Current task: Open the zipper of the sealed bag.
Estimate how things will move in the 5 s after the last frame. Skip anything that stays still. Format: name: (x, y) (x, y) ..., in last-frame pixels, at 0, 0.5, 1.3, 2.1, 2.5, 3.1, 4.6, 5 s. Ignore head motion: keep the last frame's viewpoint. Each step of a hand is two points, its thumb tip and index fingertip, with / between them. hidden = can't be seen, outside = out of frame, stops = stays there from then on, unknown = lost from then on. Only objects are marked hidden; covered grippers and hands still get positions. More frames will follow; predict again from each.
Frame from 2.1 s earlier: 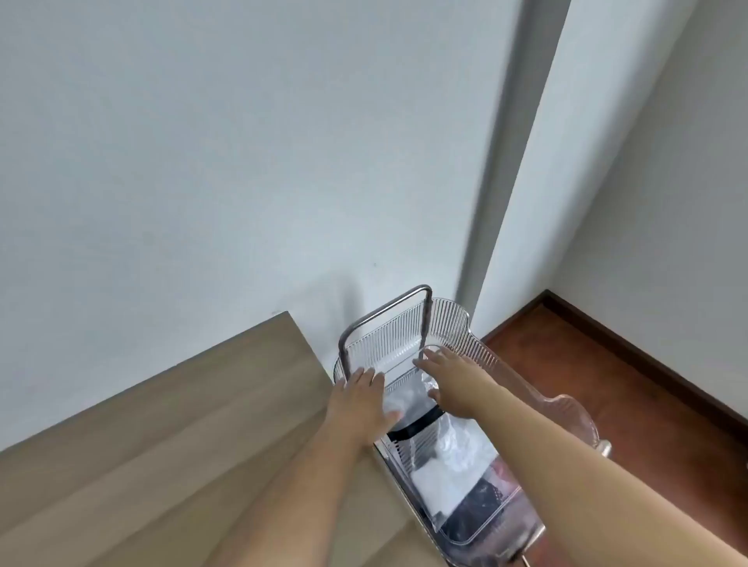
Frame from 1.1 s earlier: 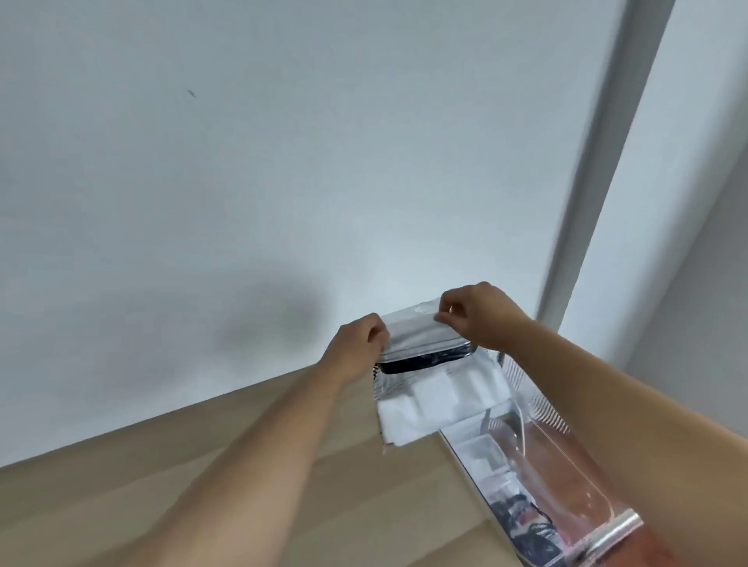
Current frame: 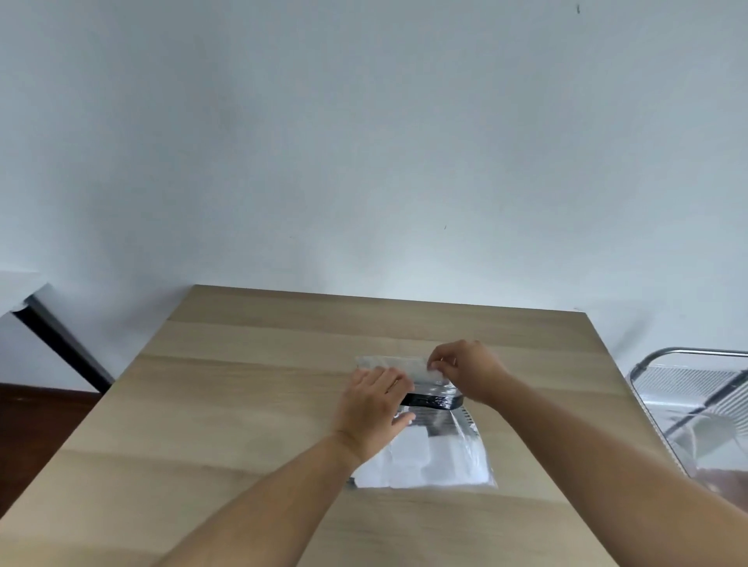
clear zip bag with black stripes and white cloth inside: (421, 430) (427, 449) (456, 452) (473, 437) (483, 424) (490, 418) (525, 409) (515, 392)
left hand: (412, 426)/(406, 398) (416, 402)/(413, 396) (420, 371)/(424, 375) (450, 357)/(461, 369) (438, 354)/(445, 365) (470, 332)/(478, 349) (483, 333)/(489, 348) (456, 315)/(466, 329)
right hand: (436, 365)/(429, 372) (427, 406)/(444, 390) (467, 361)/(463, 374) (491, 371)/(490, 352) (501, 357)/(495, 354) (493, 350)/(487, 355) (503, 354)/(510, 339) (536, 333)/(535, 310)

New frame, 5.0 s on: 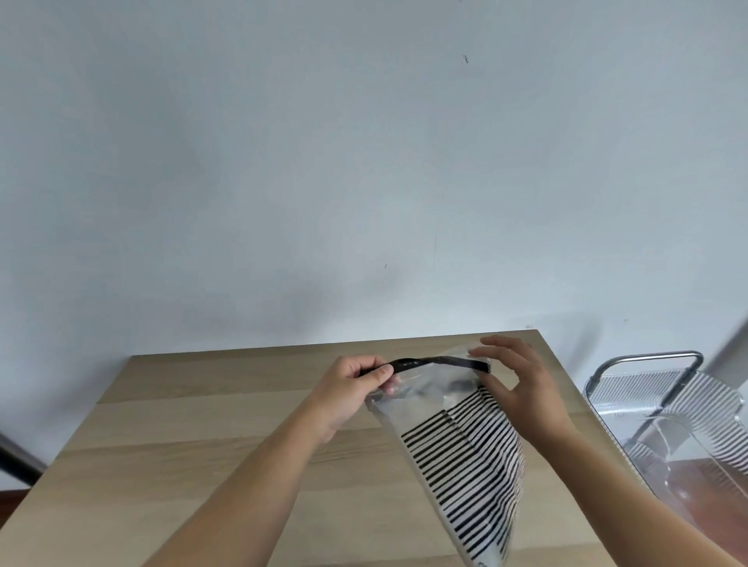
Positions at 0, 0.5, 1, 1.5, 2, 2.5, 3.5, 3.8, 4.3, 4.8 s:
clear zip bag with black stripes and white cloth inside: (456, 450) (438, 451) (430, 458) (442, 453) (434, 452) (415, 461) (489, 466) (486, 463) (459, 460) (453, 464)
left hand: (391, 369)/(400, 386) (388, 395)/(388, 408) (429, 375)/(437, 392) (403, 375)/(403, 382) (398, 383)/(400, 391) (431, 378)/(438, 389) (416, 383)/(416, 395) (446, 378)/(446, 376) (410, 370)/(419, 376) (423, 367)/(430, 369)
right hand: (476, 374)/(469, 353) (462, 358)/(459, 378) (452, 381)/(451, 374) (475, 374)/(467, 359) (462, 363)/(462, 381) (457, 388)/(462, 382) (480, 363)/(478, 386) (462, 366)/(462, 387) (470, 374)/(477, 397) (441, 381)/(453, 399)

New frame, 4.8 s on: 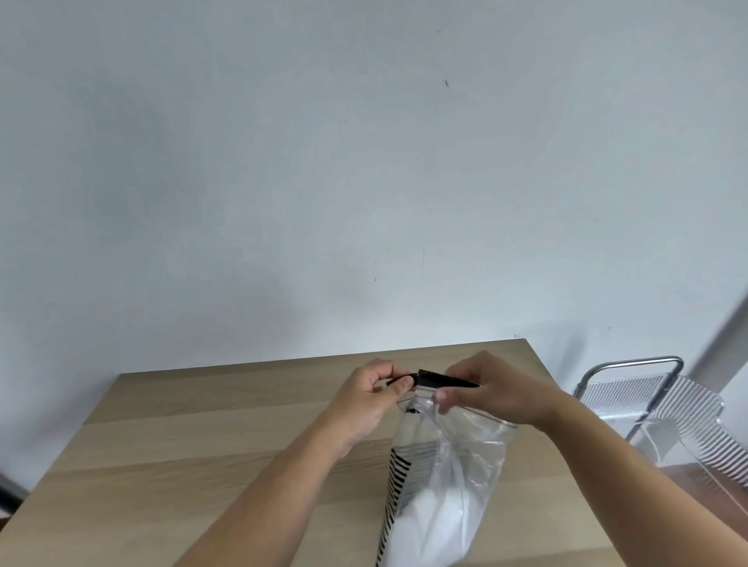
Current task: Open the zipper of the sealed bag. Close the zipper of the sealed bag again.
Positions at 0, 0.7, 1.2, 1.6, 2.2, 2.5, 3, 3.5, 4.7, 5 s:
clear zip bag with black stripes and white cloth inside: (442, 474) (432, 434) (411, 431) (438, 428) (432, 421) (419, 435) (426, 435) (449, 434) (448, 487) (447, 488)
left hand: (411, 377)/(418, 379) (400, 412)/(389, 432) (364, 408)/(376, 411) (429, 429)/(407, 392) (420, 419)/(415, 421) (390, 393)/(389, 396) (425, 416)/(410, 412) (415, 407)/(412, 408) (395, 423)/(399, 415) (386, 410)/(388, 403)
right hand: (429, 391)/(441, 409) (457, 332)/(455, 362) (468, 400)/(489, 410) (440, 348)/(434, 376) (436, 337)/(432, 364) (447, 424)/(453, 411) (428, 366)/(428, 376) (422, 364)/(433, 379) (407, 427)/(413, 423) (398, 413)/(410, 428)

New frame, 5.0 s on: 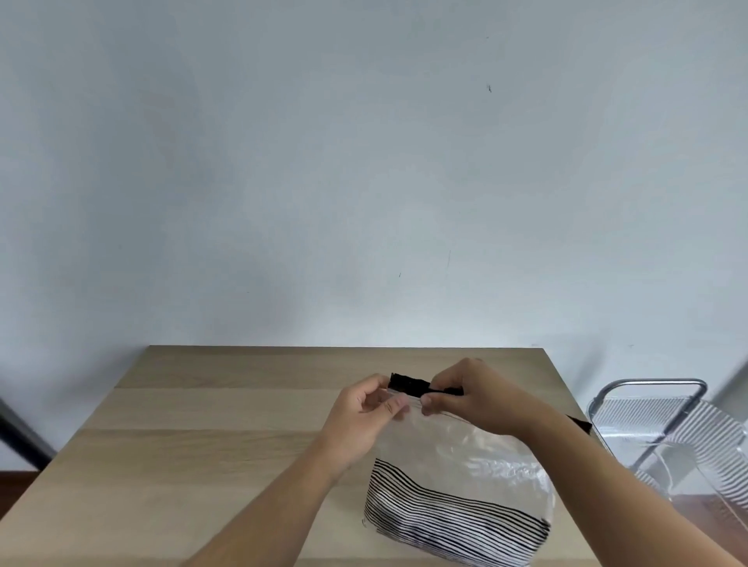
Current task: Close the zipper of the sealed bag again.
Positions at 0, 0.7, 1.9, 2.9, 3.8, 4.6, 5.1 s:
clear zip bag with black stripes and white cloth inside: (463, 476) (460, 477) (455, 473) (433, 464) (417, 451) (417, 443) (414, 439)
left hand: (408, 398)/(410, 392) (409, 393)/(407, 403) (418, 400)/(418, 390) (385, 391)/(383, 390) (363, 385)/(362, 386) (366, 384)/(365, 384) (367, 379)/(365, 380)
right hand: (420, 401)/(431, 416) (420, 398)/(432, 379) (420, 414)/(435, 415) (442, 417)/(465, 408) (460, 404)/(480, 402) (446, 400)/(458, 400) (457, 401)/(471, 398)

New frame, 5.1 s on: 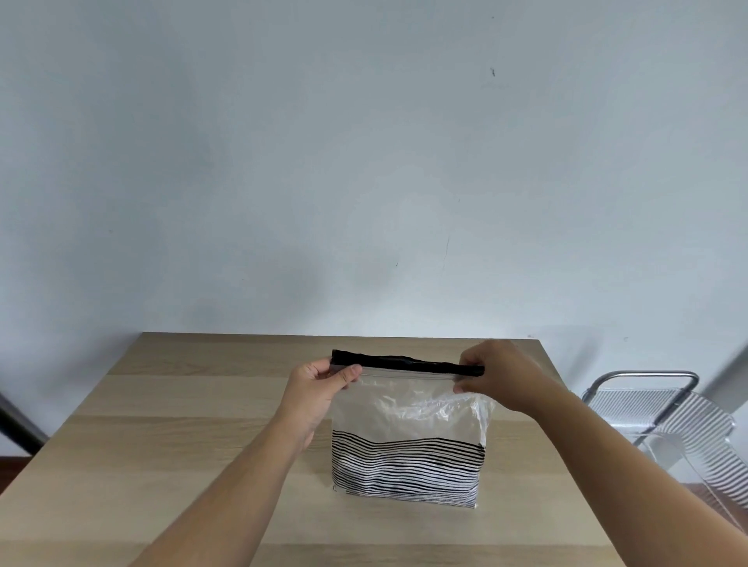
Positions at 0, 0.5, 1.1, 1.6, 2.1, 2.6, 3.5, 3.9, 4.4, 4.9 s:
clear zip bag with black stripes and white cloth inside: (409, 428) (403, 421) (427, 422) (424, 424) (433, 426) (427, 427) (403, 414) (402, 410) (399, 418) (403, 481)
left hand: (362, 368)/(360, 369) (351, 361)/(350, 368) (381, 361)/(390, 367) (373, 362)/(369, 364) (381, 367)/(379, 373) (377, 368)/(375, 372) (336, 356)/(337, 356) (350, 390)/(349, 379) (350, 415)/(350, 426) (378, 455)/(357, 419)
right hand: (453, 390)/(467, 388) (466, 386)/(485, 387) (419, 384)/(426, 368) (432, 384)/(438, 384) (431, 388)/(445, 386) (436, 396)/(442, 380) (482, 379)/(488, 380) (473, 394)/(471, 378) (449, 419)/(460, 441) (427, 451)/(438, 428)

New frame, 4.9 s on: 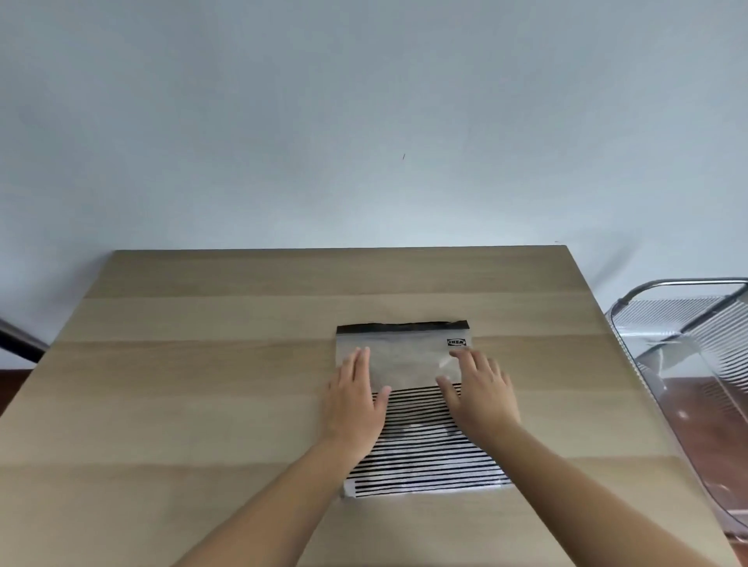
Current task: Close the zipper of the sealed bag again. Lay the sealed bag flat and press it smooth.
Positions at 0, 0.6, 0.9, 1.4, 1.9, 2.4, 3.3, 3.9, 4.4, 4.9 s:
left hand: (385, 379)/(361, 342) (400, 392)/(383, 355) (399, 393)/(384, 356) (381, 393)/(354, 356) (403, 440)/(384, 393) (400, 463)/(380, 419) (385, 384)/(372, 349) (377, 387)/(357, 348) (391, 359)/(377, 323) (392, 360)/(374, 323)
right hand: (439, 373)/(451, 348) (412, 393)/(421, 352) (412, 394)/(421, 352) (422, 396)/(442, 353) (417, 426)/(435, 381) (429, 448)/(444, 398) (402, 381)/(406, 345) (464, 377)/(479, 343) (404, 359)/(407, 327) (412, 359)/(418, 326)

